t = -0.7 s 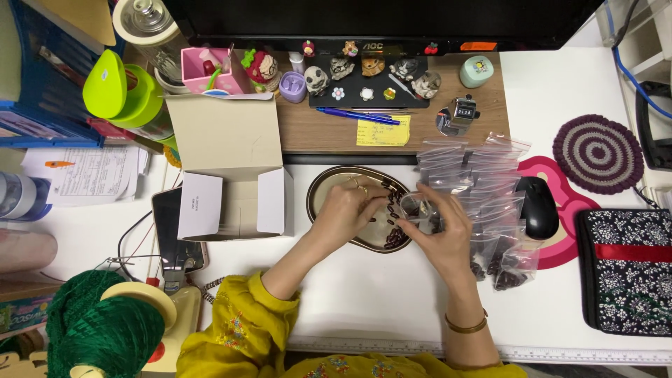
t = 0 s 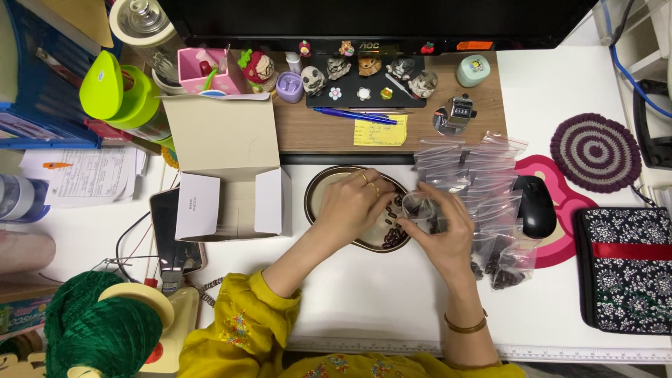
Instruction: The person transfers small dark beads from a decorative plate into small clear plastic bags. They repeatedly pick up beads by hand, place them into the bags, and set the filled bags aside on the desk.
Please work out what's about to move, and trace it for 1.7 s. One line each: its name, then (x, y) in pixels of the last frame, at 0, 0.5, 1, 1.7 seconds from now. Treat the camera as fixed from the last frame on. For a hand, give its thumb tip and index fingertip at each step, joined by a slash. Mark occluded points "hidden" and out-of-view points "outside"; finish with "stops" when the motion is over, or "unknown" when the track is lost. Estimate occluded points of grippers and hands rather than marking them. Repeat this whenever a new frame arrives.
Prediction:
left hand: (391, 196)/(390, 193) (369, 219)/(364, 215) (400, 194)/(400, 191) (377, 226)/(373, 224)

